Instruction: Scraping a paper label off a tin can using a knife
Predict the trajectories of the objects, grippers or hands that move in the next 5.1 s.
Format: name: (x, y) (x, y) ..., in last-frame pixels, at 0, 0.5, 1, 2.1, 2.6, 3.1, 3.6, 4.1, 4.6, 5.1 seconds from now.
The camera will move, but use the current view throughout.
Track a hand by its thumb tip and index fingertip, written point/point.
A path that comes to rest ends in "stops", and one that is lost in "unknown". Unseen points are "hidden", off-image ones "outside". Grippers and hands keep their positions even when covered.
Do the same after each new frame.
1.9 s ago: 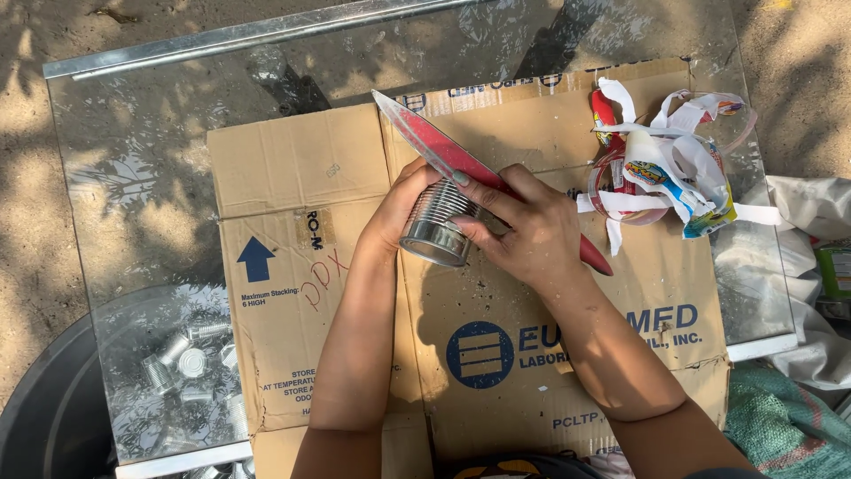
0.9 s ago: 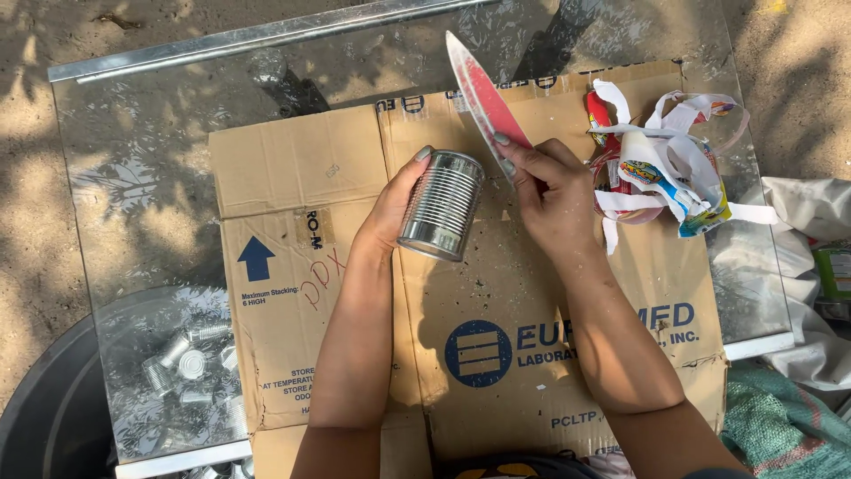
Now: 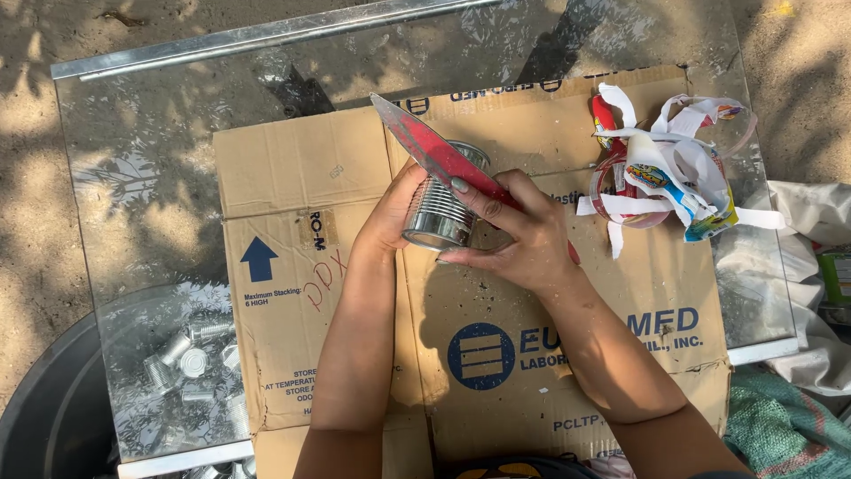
left hand: (428, 165)/(441, 149) (434, 161)/(445, 154) (425, 160)/(441, 144) (419, 163)/(436, 171) (423, 166)/(444, 160) (431, 172)/(445, 158) (430, 160)/(441, 149) (426, 165)/(445, 143) (423, 171)/(441, 164) (422, 164)/(440, 168)
right hand: (439, 253)/(456, 185) (451, 229)/(460, 182) (444, 246)/(465, 175) (444, 230)/(453, 186) (444, 253)/(463, 174) (439, 255)/(451, 189) (446, 239)/(448, 195) (459, 261)/(470, 178) (442, 267)/(450, 189) (439, 246)/(445, 192)

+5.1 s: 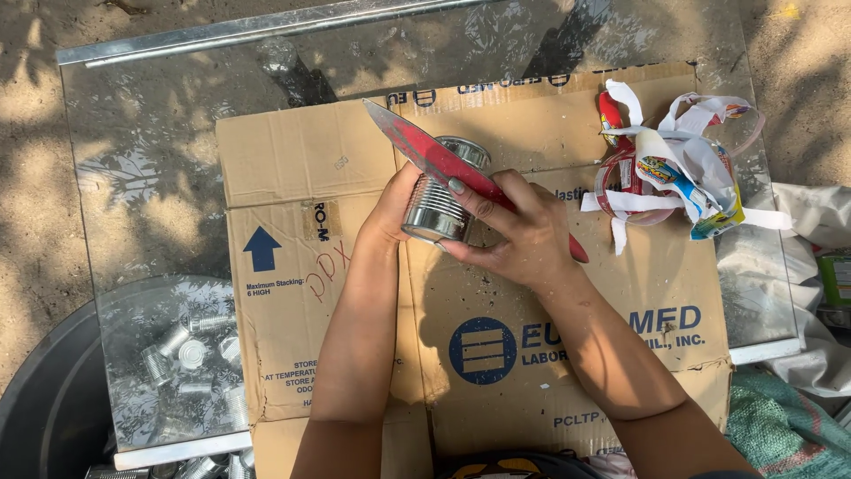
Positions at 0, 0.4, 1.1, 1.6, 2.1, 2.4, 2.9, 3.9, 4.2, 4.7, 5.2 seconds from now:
silver ribbed tin can: (445, 193) (447, 214) (450, 202) (449, 197) (457, 203) (451, 200) stops
red kitchen knife: (471, 178) (474, 174) (471, 183) (472, 185) (481, 190) (466, 200) (472, 179) (472, 176) (471, 181) (475, 177) (474, 195)
left hand: (427, 160)/(444, 164) (439, 181)/(453, 165) (439, 170)/(453, 160) (442, 164)/(458, 161) (451, 169)/(466, 167) (458, 170)/(458, 142) (434, 170)/(450, 164) (425, 168)/(444, 168) (430, 161)/(449, 161) (430, 164)/(447, 166) (429, 157)/(450, 165)
right hand: (444, 241)/(451, 187) (440, 271)/(454, 184) (442, 257)/(451, 191) (444, 250)/(453, 189) (453, 252)/(454, 198) (443, 256)/(443, 208) (440, 251)/(449, 187) (435, 264)/(454, 183) (443, 244)/(454, 189) (443, 242)/(456, 184) (447, 247)/(453, 198)

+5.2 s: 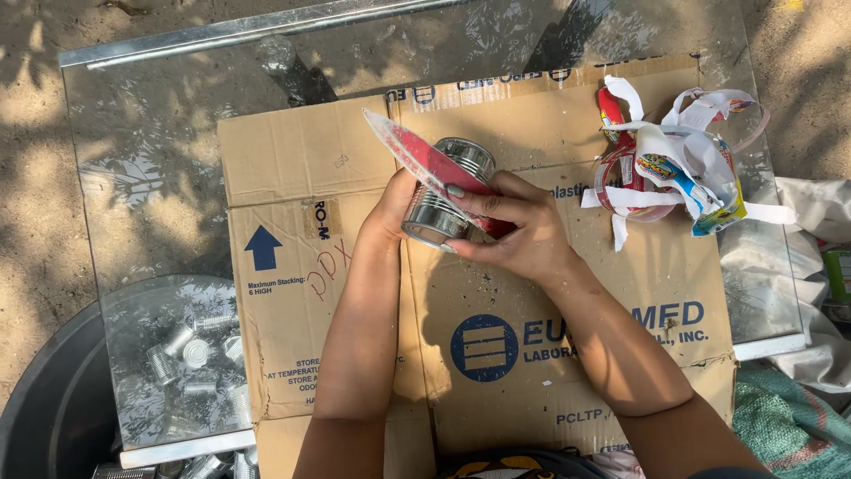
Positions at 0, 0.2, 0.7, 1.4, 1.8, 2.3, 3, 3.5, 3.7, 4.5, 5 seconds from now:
red kitchen knife: (472, 190) (480, 163) (470, 170) (477, 170) (479, 176) (490, 166) (463, 195) (467, 195) (511, 144) (541, 171) (541, 171)
left hand: (428, 152)/(448, 160) (423, 156)/(445, 164) (423, 153)/(443, 159) (427, 152)/(445, 158) (432, 148)/(451, 154) (434, 166)/(452, 151) (424, 163)/(446, 153) (419, 164)/(441, 154) (422, 157)/(450, 139) (430, 185)/(443, 131) (442, 200)/(458, 148)
right hand: (445, 242)/(451, 193) (444, 247)/(462, 169) (437, 249)/(454, 178) (446, 234)/(459, 179) (452, 232)/(459, 180) (456, 260)/(476, 174) (439, 259)/(444, 203) (443, 260)/(448, 207) (496, 176)/(493, 143) (492, 175)/(476, 151) (505, 172)/(483, 175)

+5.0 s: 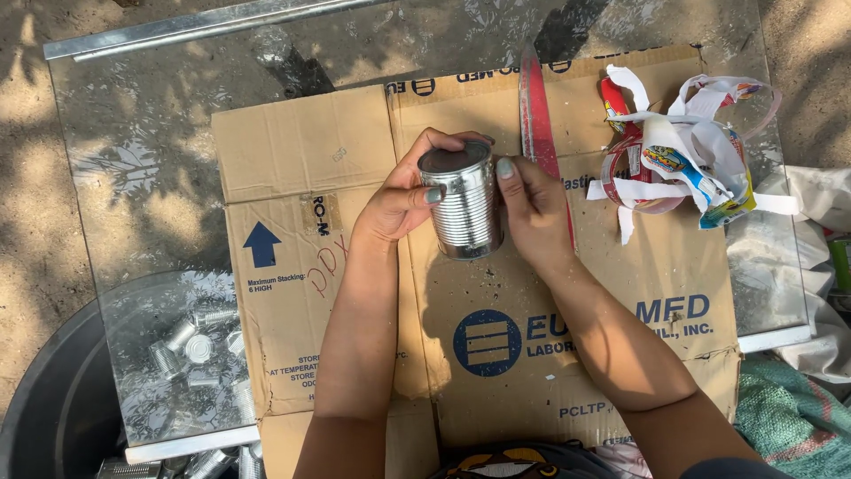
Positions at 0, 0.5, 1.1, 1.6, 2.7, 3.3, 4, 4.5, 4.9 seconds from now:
silver ribbed tin can: (461, 200) (469, 203) (447, 177) (457, 174) (463, 193) stops
red kitchen knife: (544, 168) (544, 168) (542, 168) (538, 153) (507, 167) (509, 169) (507, 169) (503, 170) (511, 165)
left hand: (444, 197)/(460, 144) (452, 194)/(469, 144) (418, 134)/(442, 117) (435, 149)/(457, 109) (442, 165)/(453, 133) (444, 164)/(456, 133) (444, 162)/(458, 134) (446, 163)/(459, 137) (447, 164)/(463, 143)
right hand: (508, 169)/(486, 171) (498, 170)/(487, 170) (538, 160)/(559, 134) (543, 161)/(558, 126) (459, 239)/(484, 165) (465, 228)/(489, 167) (461, 228)/(485, 168) (460, 228)/(482, 168) (457, 235)/(494, 164)

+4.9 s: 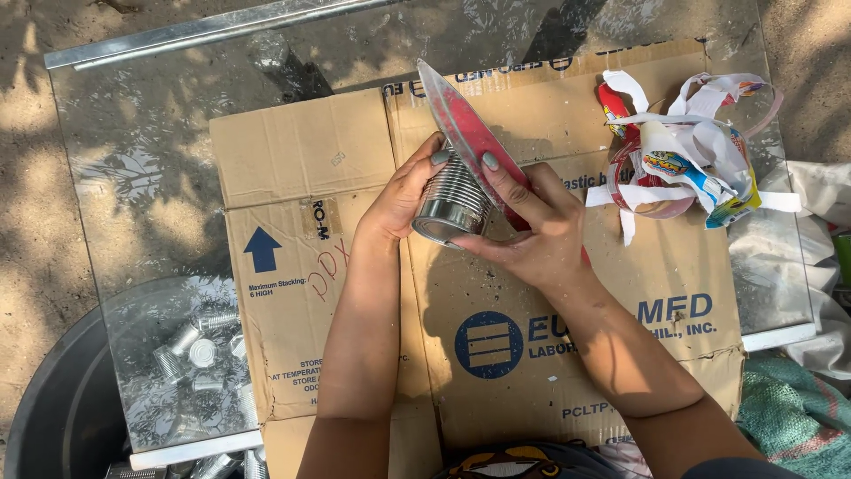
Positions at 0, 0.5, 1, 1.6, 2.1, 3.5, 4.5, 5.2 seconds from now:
red kitchen knife: (503, 162) (494, 177) (483, 189) (477, 191) (473, 195) (474, 195) (481, 203) (484, 197)
left hand: (441, 161)/(457, 139) (438, 163)/(452, 136) (438, 146)/(452, 126) (435, 148)/(451, 143) (427, 149)/(444, 134) (440, 147)/(448, 145) (447, 150)/(457, 139) (448, 156)/(449, 140)
right hand: (452, 234)/(486, 161) (451, 234)/(473, 170) (451, 233)/(463, 184) (446, 233)/(454, 187) (444, 232)/(446, 192) (448, 237)/(448, 195) (460, 238)/(458, 207) (461, 234)/(457, 198)

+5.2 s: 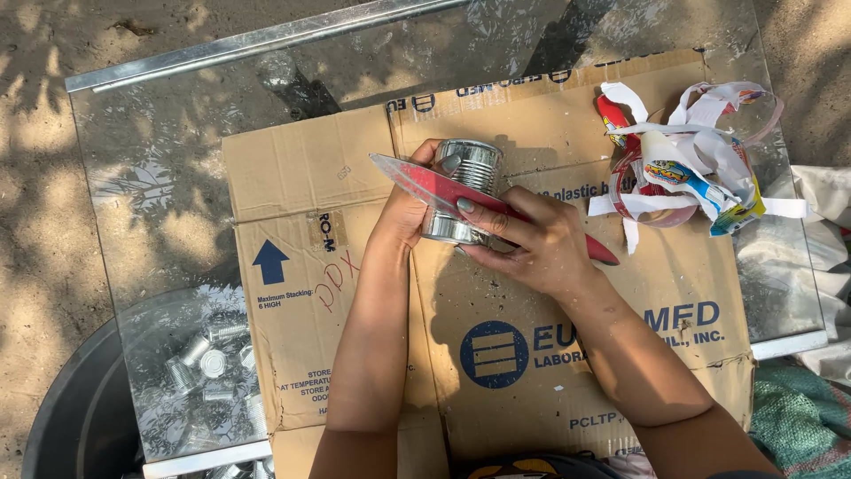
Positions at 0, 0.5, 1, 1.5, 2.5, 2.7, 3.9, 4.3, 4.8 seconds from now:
silver ribbed tin can: (461, 192) (464, 191) (466, 191) (461, 189) (451, 169) (456, 173) (464, 185) (483, 203) (492, 216)
red kitchen knife: (489, 206) (498, 199) (494, 210) (494, 197) (566, 180) stops
left hand: (454, 167)/(455, 152) (457, 164)/(457, 153) (463, 162)/(463, 149) (441, 155)/(450, 151) (423, 161)/(422, 121) (428, 168)/(426, 122) (446, 185)/(448, 129) (472, 230)/(475, 154) (481, 233)/(486, 164)
right hand: (467, 243)/(462, 208) (470, 240)/(470, 198) (473, 240)/(466, 214) (465, 244)/(467, 196) (500, 184)/(525, 117) (448, 218)/(493, 145) (460, 211)/(488, 155) (478, 208)/(502, 136) (477, 207)/(497, 148)

